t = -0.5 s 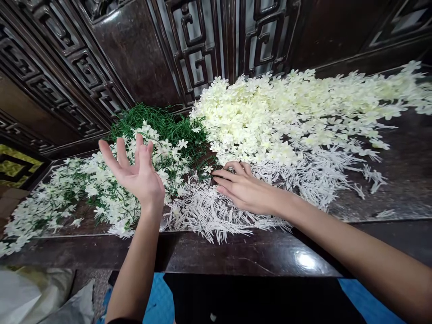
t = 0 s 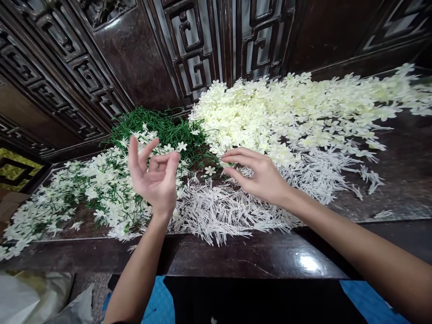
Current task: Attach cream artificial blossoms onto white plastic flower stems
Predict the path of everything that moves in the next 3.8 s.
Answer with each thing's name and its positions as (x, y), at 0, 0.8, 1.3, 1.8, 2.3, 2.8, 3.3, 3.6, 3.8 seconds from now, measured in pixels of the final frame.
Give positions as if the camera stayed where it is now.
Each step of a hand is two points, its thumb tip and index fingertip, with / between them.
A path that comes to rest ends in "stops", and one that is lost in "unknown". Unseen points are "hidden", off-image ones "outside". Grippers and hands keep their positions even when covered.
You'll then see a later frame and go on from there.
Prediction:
bare forked green stem: (219, 162) (223, 166) (218, 166) (235, 165) (230, 163) (271, 128) (256, 135) (261, 121) (262, 118)
forked green plastic stem: (219, 165) (221, 169) (216, 170) (210, 166) (220, 179) (222, 195) (208, 168) (215, 175) (212, 176)
left hand: (178, 156)/(139, 136) (220, 180)/(217, 166) (220, 181)/(214, 171) (219, 177)/(212, 175) (226, 185)/(229, 188) (219, 188)/(230, 197) (214, 171)/(211, 161) (212, 168)/(220, 168) (212, 168)/(218, 171)
right hand: (226, 170)/(216, 164) (229, 164)/(225, 160) (218, 183)/(219, 179) (223, 176)/(222, 181) (225, 167)/(230, 180) (249, 136)/(250, 149) (243, 145)/(244, 149) (263, 130)/(262, 113) (258, 146)/(250, 143)

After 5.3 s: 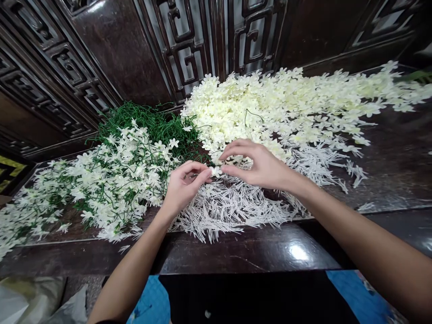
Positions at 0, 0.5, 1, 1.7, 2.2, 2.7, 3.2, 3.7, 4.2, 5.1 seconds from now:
left hand: (212, 172)/(212, 175) (216, 178)/(215, 172) (209, 171)/(211, 171) (209, 174)/(209, 171) (211, 177)/(213, 170) (212, 178)/(214, 174) (212, 177)/(213, 175) (207, 170)/(207, 165) (205, 169)/(202, 162) (211, 173)/(213, 171)
right hand: (222, 170)/(219, 163) (217, 176)/(224, 182) (216, 201)/(223, 196) (222, 176)/(224, 176) (220, 178)/(218, 178) (218, 177)/(214, 175) (215, 184)/(210, 168) (218, 173)/(221, 173) (220, 169)/(221, 169) (215, 173)/(218, 173)

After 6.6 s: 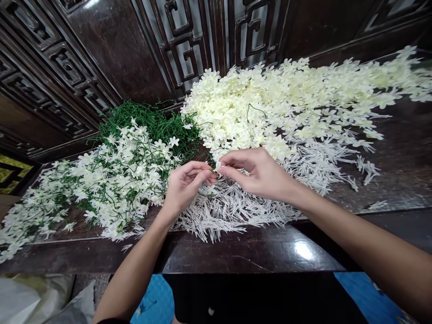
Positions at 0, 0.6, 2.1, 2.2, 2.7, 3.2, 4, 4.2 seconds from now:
left hand: (212, 174)/(215, 172) (209, 176)/(217, 171) (208, 177)/(218, 175) (207, 178)/(219, 175) (211, 174)/(216, 168) (210, 175)/(217, 176) (203, 180)/(217, 180) (207, 179)/(219, 178)
right hand: (219, 172)/(218, 178) (221, 170)/(216, 175) (221, 176)/(210, 181) (221, 177)/(211, 182) (216, 174)/(216, 178) (220, 174)/(215, 177) (216, 184)/(220, 188) (213, 181)/(221, 187)

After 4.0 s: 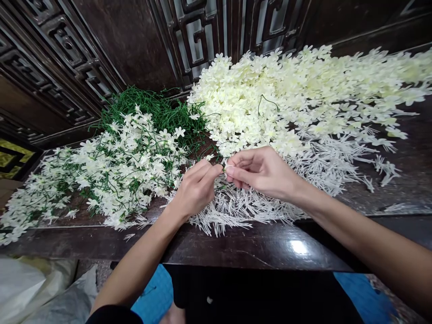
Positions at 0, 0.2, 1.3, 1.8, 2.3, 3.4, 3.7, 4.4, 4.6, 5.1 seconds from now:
forked green plastic stem: (222, 168) (224, 167) (245, 202) hidden (156, 89) (211, 169) (213, 172) (212, 171) (213, 172) (215, 169)
small cream blossom: (227, 168) (229, 168) (248, 194) hidden hidden hidden hidden hidden hidden hidden
white spiky plastic piece: (229, 171) (231, 170) (250, 198) hidden hidden hidden hidden hidden hidden hidden
white spiky plastic piece: hidden hidden hidden hidden hidden hidden hidden (229, 160) (223, 166) (223, 166)
left hand: (210, 173)/(225, 173) (214, 172)/(227, 171) (231, 212)/(252, 206) unknown
right hand: (224, 178)/(228, 182) (223, 174)/(230, 181) (247, 207)/(238, 200) (219, 200)/(233, 207) (226, 183)/(218, 188) (245, 171)/(242, 173) (236, 187)/(235, 188) (232, 169)/(224, 161) (229, 171)/(225, 167) (229, 169)/(222, 164)

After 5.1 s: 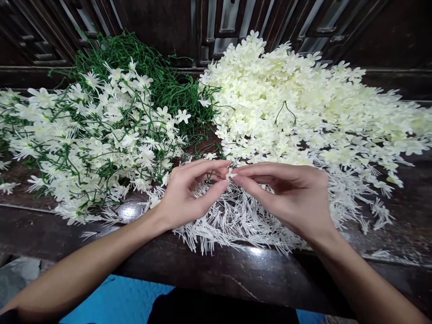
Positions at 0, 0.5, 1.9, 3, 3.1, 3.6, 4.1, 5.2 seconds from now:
forked green plastic stem: (222, 176) (223, 175) (227, 177) (227, 182) (227, 182) (226, 183) (224, 185) (227, 188)
small cream blossom: (230, 175) (228, 178) (237, 177) (238, 178) (236, 179) (235, 179) (231, 184) (234, 184)
white spiky plastic piece: (234, 176) (232, 178) (243, 173) (245, 175) (244, 177) (242, 179) (235, 186) (240, 184)
left hand: (228, 185)/(236, 166) (227, 182)/(230, 171) (220, 173)/(228, 170) (223, 179)/(228, 185) (223, 179)/(228, 186) (226, 181)/(230, 187) (224, 185)/(231, 190) (220, 188)/(232, 187)
right hand: (240, 181)/(235, 174) (237, 183)/(235, 183) (237, 181)/(239, 180) (240, 183)/(239, 185) (240, 184)/(238, 188) (239, 185)/(235, 187) (242, 191)/(229, 189) (233, 193)/(233, 193)

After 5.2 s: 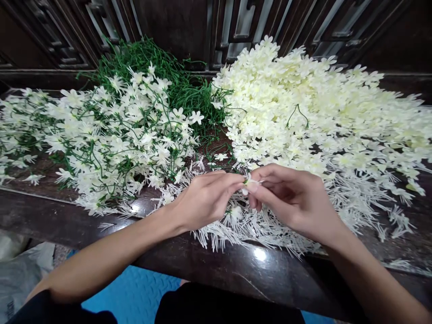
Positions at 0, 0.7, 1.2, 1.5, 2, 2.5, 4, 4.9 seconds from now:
forked green plastic stem: (241, 186) (121, 55) hidden hidden hidden hidden hidden hidden
small cream blossom: (235, 213) (134, 28) hidden hidden hidden hidden hidden hidden
white spiky plastic piece: (234, 218) (132, 25) hidden hidden hidden hidden hidden hidden
small cream blossom: (248, 183) (161, 43) hidden hidden hidden hidden hidden hidden
white spiky plastic piece: (254, 183) (167, 43) hidden hidden hidden hidden hidden hidden
tangled green plastic stems: hidden hidden (231, 167) (236, 169) (244, 154) (246, 168) (251, 175) (259, 185)
left hand: (235, 186)/(246, 185) (113, 91)/(93, 29) (221, 165)/(233, 159) (224, 173)/(233, 166) (227, 167)/(232, 158) (232, 176)/(236, 165) (248, 195)/(242, 195) (254, 248)/(243, 240)
right hand: (247, 191)/(248, 191) (254, 174)/(248, 169) (237, 187)/(230, 181) (249, 177)/(237, 174) (280, 153)/(280, 146) (250, 183)/(247, 179) (246, 189)/(251, 187) (262, 172)/(261, 194)

